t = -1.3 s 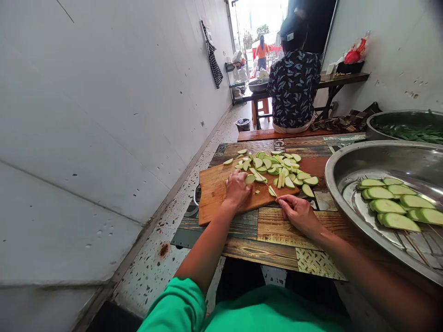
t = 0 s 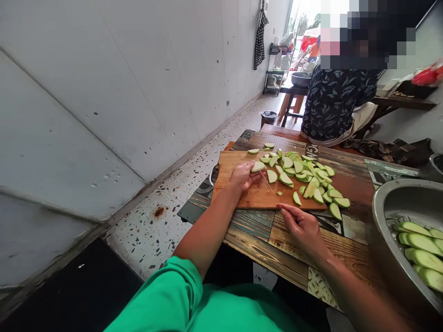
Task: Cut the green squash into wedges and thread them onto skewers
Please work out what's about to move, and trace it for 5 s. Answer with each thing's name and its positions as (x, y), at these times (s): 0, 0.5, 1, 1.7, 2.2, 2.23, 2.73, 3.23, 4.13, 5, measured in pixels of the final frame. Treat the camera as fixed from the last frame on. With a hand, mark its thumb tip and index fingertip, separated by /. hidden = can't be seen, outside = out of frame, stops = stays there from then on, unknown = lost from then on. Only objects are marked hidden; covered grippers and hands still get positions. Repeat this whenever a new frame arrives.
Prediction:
thin bamboo skewer: (272, 192) (273, 192) (273, 191) (274, 194) (271, 192) (270, 190) (268, 192) (269, 191) (271, 207) (286, 196)
broad green squash slice: (258, 167) (259, 168) (259, 167) (262, 169) (260, 165) (259, 165) (261, 166) (262, 167) (265, 172) (282, 179)
left hand: (256, 161)/(258, 159) (256, 162)/(260, 160) (256, 162)/(258, 159) (260, 164)/(259, 163) (257, 159)/(259, 158) (256, 158)/(259, 157) (258, 160)/(260, 160) (259, 162)/(260, 160) (267, 167)/(267, 166) (277, 170)/(277, 172)
right hand: (281, 211)/(275, 207) (281, 210)/(275, 207) (280, 210)/(274, 207) (279, 209)/(273, 209) (273, 203)/(269, 204) (272, 202)/(270, 203) (269, 201)/(264, 203) (266, 196)/(262, 198) (262, 184)/(263, 188) (284, 188)/(280, 194)

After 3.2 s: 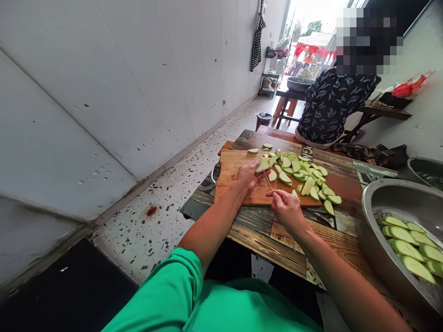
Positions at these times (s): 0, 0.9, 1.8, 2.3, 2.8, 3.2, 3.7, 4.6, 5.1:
thin bamboo skewer: (271, 188) (273, 203) (287, 193) (315, 194) (312, 191) (309, 189) (286, 184) (274, 188) (274, 188)
broad green squash slice: (263, 166) (266, 171) (283, 178) (316, 184) (312, 183) (309, 183) (289, 192) (281, 196) (280, 196)
half-moon green squash slice: (273, 175) (273, 175) (273, 175) (273, 175) (262, 176) (254, 177) (262, 161) (254, 161) (255, 161)
left hand: (260, 160)/(262, 159) (267, 166)/(268, 165) (278, 168)/(277, 171) (268, 181)/(279, 170) (270, 184)/(268, 175) (258, 183)/(247, 177) (265, 159)/(260, 159) (253, 157)/(253, 157) (253, 157)/(254, 158)
right hand: (269, 193)/(264, 194) (265, 181)/(265, 185) (285, 185)/(280, 191) (314, 191)/(308, 195) unknown

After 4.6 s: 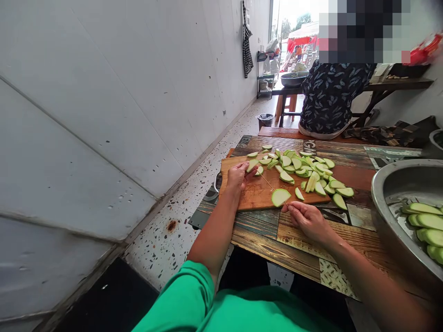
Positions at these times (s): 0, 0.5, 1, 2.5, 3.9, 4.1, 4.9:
thin bamboo skewer: (272, 189) (272, 189) (273, 189) (275, 189) (296, 179) (300, 179) (292, 182)
broad green squash slice: (280, 196) (280, 197) (280, 197) (281, 196) (299, 183) (301, 184) (296, 188)
half-moon green squash slice: (252, 165) (253, 165) (255, 166) (261, 169) (293, 172) (296, 173) (290, 177)
narrow green squash slice: (259, 171) (259, 171) (259, 171) (259, 171) (259, 171) (260, 170) (268, 158)
left hand: (250, 162)/(250, 162) (251, 162)/(250, 162) (253, 162)/(253, 162) (260, 165)/(258, 166) (257, 166)/(256, 161) (263, 174)/(260, 167) (270, 152)/(268, 155)
right hand: (286, 207)/(284, 215) (285, 207)/(284, 215) (285, 207)/(282, 214) (284, 204)/(281, 209) (299, 191)/(297, 195) (303, 192)/(301, 196) (299, 197)/(295, 203)

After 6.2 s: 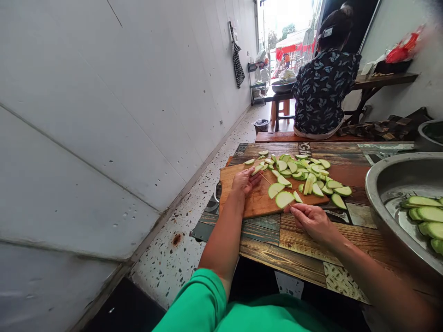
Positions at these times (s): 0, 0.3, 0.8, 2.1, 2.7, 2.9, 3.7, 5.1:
thin bamboo skewer: (278, 192) (278, 192) (279, 193) (283, 190) (323, 168) (321, 169) (283, 189) (280, 191)
broad green squash slice: (284, 199) (285, 199) (285, 199) (288, 197) (326, 175) (324, 176) (290, 196) (288, 198)
half-moon green squash slice: (276, 189) (276, 189) (277, 189) (281, 187) (321, 162) (319, 163) (281, 186) (279, 188)
narrow green squash slice: (258, 169) (259, 169) (262, 170) (272, 175) (317, 151) (315, 152) (273, 177) (270, 181)
small green squash slice: (255, 179) (255, 179) (255, 179) (255, 179) (255, 179) (255, 179) (257, 167) (257, 168)
left hand: (256, 167)/(254, 167) (257, 167)/(255, 168) (261, 168)/(259, 168) (272, 171)/(269, 171) (275, 176)/(275, 169) (280, 185)/(287, 176) (253, 167)/(254, 167) (254, 169)/(254, 167)
right hand: (289, 208)/(285, 215) (290, 208)/(284, 214) (290, 208)/(285, 216) (291, 206)/(292, 217) (324, 184)/(316, 187) (322, 185)/(316, 189) (294, 206)/(293, 215) (293, 208)/(289, 214)

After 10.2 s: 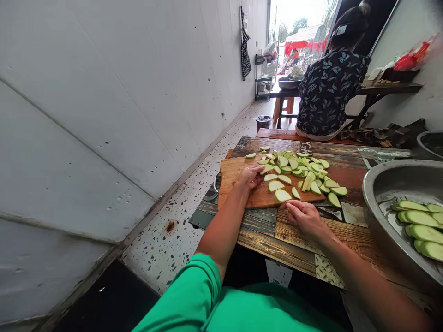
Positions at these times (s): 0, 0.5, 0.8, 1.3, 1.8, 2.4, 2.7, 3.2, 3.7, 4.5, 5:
broad green squash slice: (282, 196) (283, 193) (283, 192) (284, 191) (284, 192) (290, 192) (291, 193) (289, 193) stops
small green squash slice: (267, 169) (269, 169) (268, 167) (270, 166) hidden hidden hidden (257, 164) (257, 164) (258, 164) (261, 166)
left hand: (266, 167)/(265, 165) (267, 168)/(266, 166) (264, 162)/(266, 164) (269, 169)/(268, 164) (267, 169)/(267, 165) (275, 171)/(273, 169) (261, 165)/(260, 166) (255, 163)/(261, 162) (254, 164)/(260, 161) (255, 164)/(260, 161) (258, 165)/(264, 163)
right hand: (284, 203)/(281, 211) (286, 203)/(283, 210) (287, 202)/(284, 209) (288, 202)/(284, 208) (289, 201)/(286, 209) (294, 201)/(290, 208) (297, 202)/(293, 207) (293, 203)/(292, 210) (292, 203)/(287, 208) (292, 203)/(288, 208) (292, 203)/(290, 211)

